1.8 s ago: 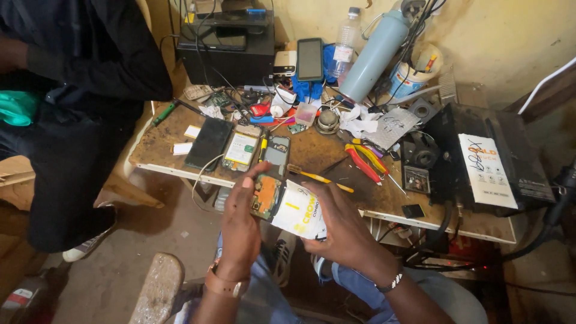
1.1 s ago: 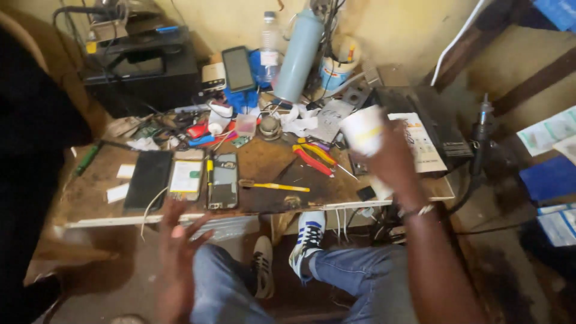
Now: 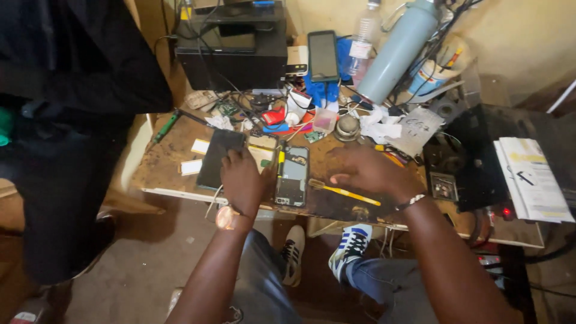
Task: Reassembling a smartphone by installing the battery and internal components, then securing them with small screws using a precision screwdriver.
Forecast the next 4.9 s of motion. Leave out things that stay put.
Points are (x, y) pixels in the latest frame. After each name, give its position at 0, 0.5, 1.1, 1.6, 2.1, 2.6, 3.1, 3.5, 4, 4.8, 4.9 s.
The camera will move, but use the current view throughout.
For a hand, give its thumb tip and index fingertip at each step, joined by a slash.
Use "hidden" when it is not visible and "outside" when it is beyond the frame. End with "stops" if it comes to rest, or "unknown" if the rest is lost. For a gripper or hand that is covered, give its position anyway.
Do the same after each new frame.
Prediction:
opened smartphone with white battery: (261, 155) (262, 157) (237, 182) (225, 165) (238, 177) (252, 193) (249, 192) (247, 192) (248, 193) (258, 198) (259, 198)
yellow and black precision screwdriver: (282, 157) (282, 157) (282, 157) (282, 156) (317, 138) (328, 134) (304, 140) (307, 143) (303, 142) (276, 165) (279, 166)
left hand: (270, 170)/(247, 156) (267, 160)/(252, 151) (212, 168)/(251, 160) (195, 160)/(238, 148) (213, 160)/(264, 155) (241, 174)/(268, 166) (236, 172)/(274, 160) (236, 173)/(276, 163) (236, 173)/(276, 163) (241, 177)/(264, 173) (240, 177)/(264, 174)
right hand: (334, 180)/(329, 163) (345, 179)/(340, 145) (362, 174)/(362, 161) (271, 159)/(292, 166) (307, 145)/(317, 153) (323, 140)/(320, 136) (305, 137)/(299, 138) (307, 143)/(304, 139) (302, 142)/(299, 140) (270, 170)/(265, 154) (281, 173)/(266, 154)

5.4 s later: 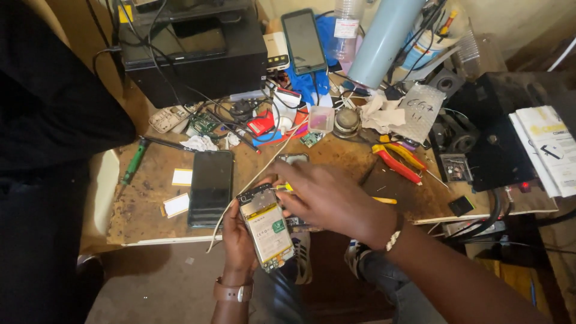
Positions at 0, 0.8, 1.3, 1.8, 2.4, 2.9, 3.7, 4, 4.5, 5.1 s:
opened smartphone with white battery: (266, 228) (268, 229) (269, 230) (260, 223) (254, 222) (256, 221) (266, 230) stops
yellow and black precision screwdriver: (287, 187) hidden hidden (334, 135) (311, 162) (304, 164) (301, 178) stops
left hand: (236, 201)/(265, 187) (237, 203)/(262, 198) (236, 204)/(258, 196) (223, 202)/(255, 179) (216, 203)/(248, 175) (218, 203)/(249, 175) (231, 203)/(266, 178) stops
right hand: (282, 193)/(275, 178) (277, 195)/(272, 178) (276, 190)/(271, 178) (353, 125)/(345, 125) (311, 162)/(306, 158) (305, 165)/(299, 160) (295, 185)/(293, 169) (298, 187)/(297, 174) (296, 186)/(293, 174) (292, 185)/(289, 173)

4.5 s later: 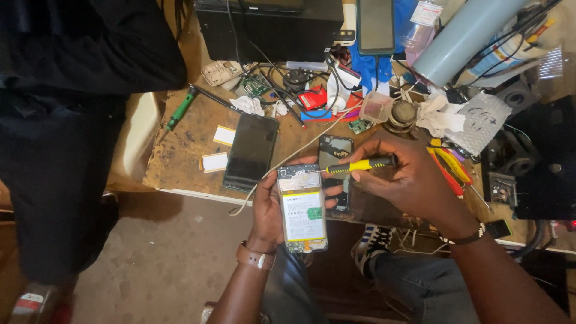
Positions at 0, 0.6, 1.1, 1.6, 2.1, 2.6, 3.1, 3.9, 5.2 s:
yellow and black precision screwdriver: (359, 166) (359, 165) (357, 165) (356, 165) (338, 180) (332, 181) (338, 176) (337, 175) (333, 172)
left hand: (275, 174)/(314, 156) (274, 173)/(314, 157) (274, 174)/(314, 157) (275, 174)/(314, 157) (278, 171)/(312, 153) (304, 177)/(305, 165) (305, 176)/(314, 158) (306, 177)/(313, 158) (302, 179)/(308, 163)
right hand: (354, 171)/(354, 158) (351, 169)/(351, 156) (350, 168)/(350, 156) (347, 171)/(349, 156) (328, 187)/(334, 173) (330, 188)/(311, 161) (331, 185)/(324, 154) (331, 188)/(323, 156) (324, 176)/(328, 165)

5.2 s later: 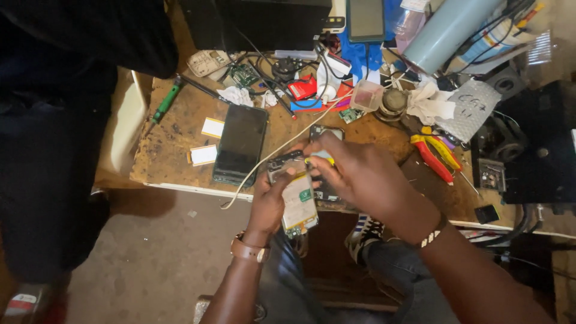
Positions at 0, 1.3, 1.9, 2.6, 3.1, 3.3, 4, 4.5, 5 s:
opened smartphone with white battery: (293, 193) (282, 185) (302, 206) stops
yellow and black precision screwdriver: (324, 161) (356, 147) (345, 151) (337, 156) (337, 156) (338, 157) (336, 156) (336, 157) (333, 161)
left hand: (294, 168)/(300, 153) (275, 163)/(278, 135) (272, 162)/(314, 154) (275, 163)/(318, 154) (276, 164)/(319, 154) (276, 163)/(319, 154) (274, 163)/(317, 153) stops
right hand: (315, 165)/(319, 154) (356, 147)/(347, 144) (355, 148)/(344, 142) (340, 153)/(324, 147) (339, 156)/(325, 153) (340, 156)/(325, 153) (340, 158)/(325, 155) (339, 160)/(326, 155) (336, 165)/(324, 155)

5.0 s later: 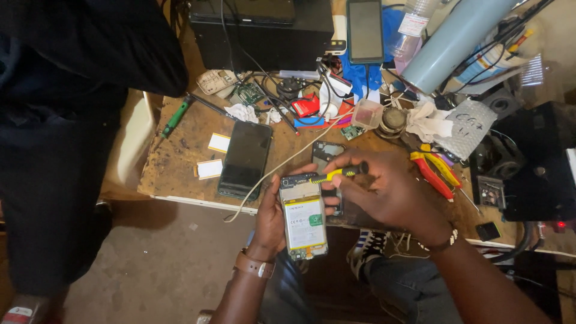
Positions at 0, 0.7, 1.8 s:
opened smartphone with white battery: (303, 216) (304, 217) (294, 224)
yellow and black precision screwdriver: (334, 176) (319, 192) hidden
left hand: (276, 177)/(316, 165) (276, 172)/(303, 158) (268, 178)/(296, 174)
right hand: (336, 179)/(325, 170) (307, 196)/(297, 171) (312, 194)/(306, 172)

